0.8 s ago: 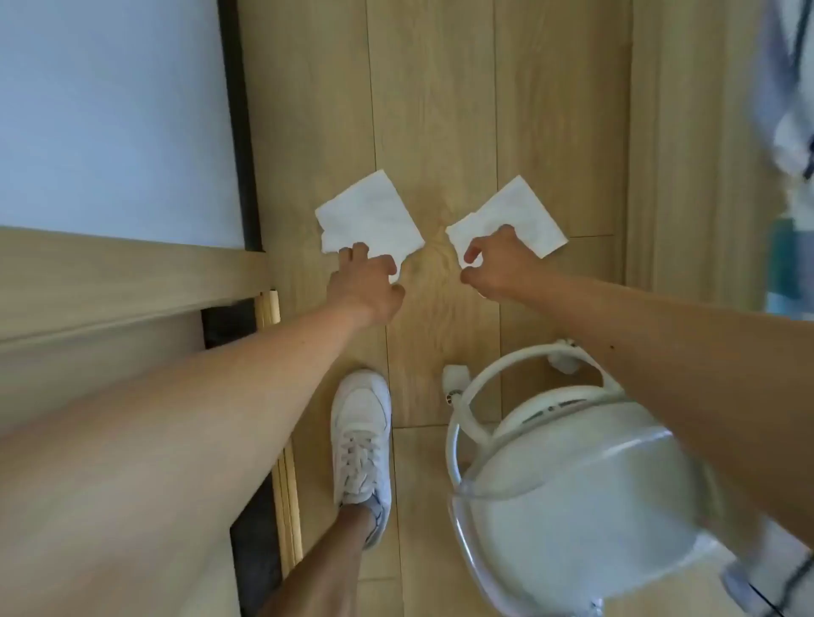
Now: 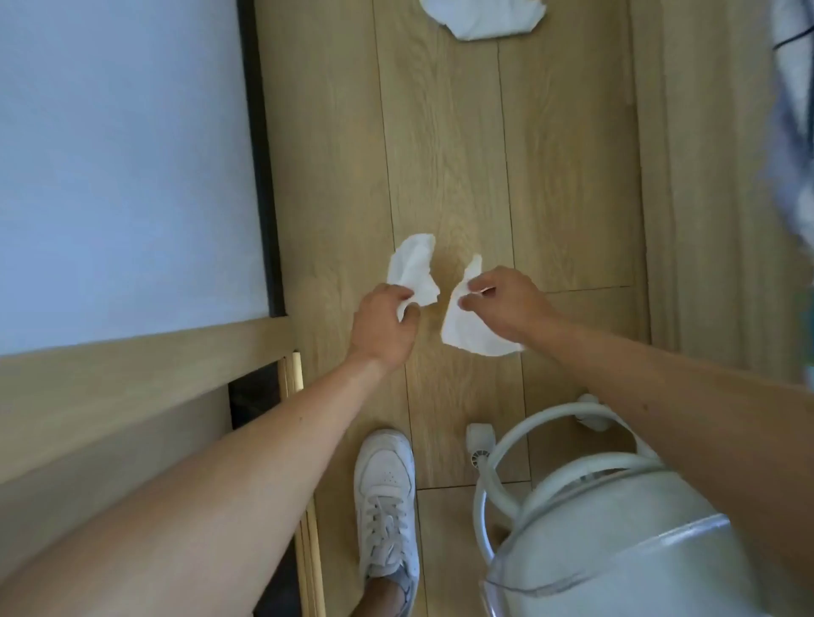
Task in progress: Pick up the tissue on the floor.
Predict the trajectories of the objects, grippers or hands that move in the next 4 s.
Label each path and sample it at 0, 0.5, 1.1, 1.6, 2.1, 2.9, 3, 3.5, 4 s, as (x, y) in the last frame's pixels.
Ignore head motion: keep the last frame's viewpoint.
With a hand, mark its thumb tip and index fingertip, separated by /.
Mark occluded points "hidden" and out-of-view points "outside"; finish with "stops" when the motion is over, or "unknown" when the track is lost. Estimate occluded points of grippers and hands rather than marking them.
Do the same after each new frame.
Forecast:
white tissue: (413, 267) outside outside outside outside outside outside outside outside
white tissue: (473, 323) (543, 135) hidden hidden hidden hidden hidden hidden hidden
white folded tissue: (483, 15) (483, 15) (483, 15) (483, 15) (483, 15) (483, 21) (484, 29) outside outside
left hand: (413, 303)/(410, 288) (563, 54)/outside outside outside outside outside outside outside outside
right hand: (460, 297)/(467, 287) outside/(533, 7) outside outside outside (465, 21)/(449, 13) (471, 32)/(462, 26) outside outside

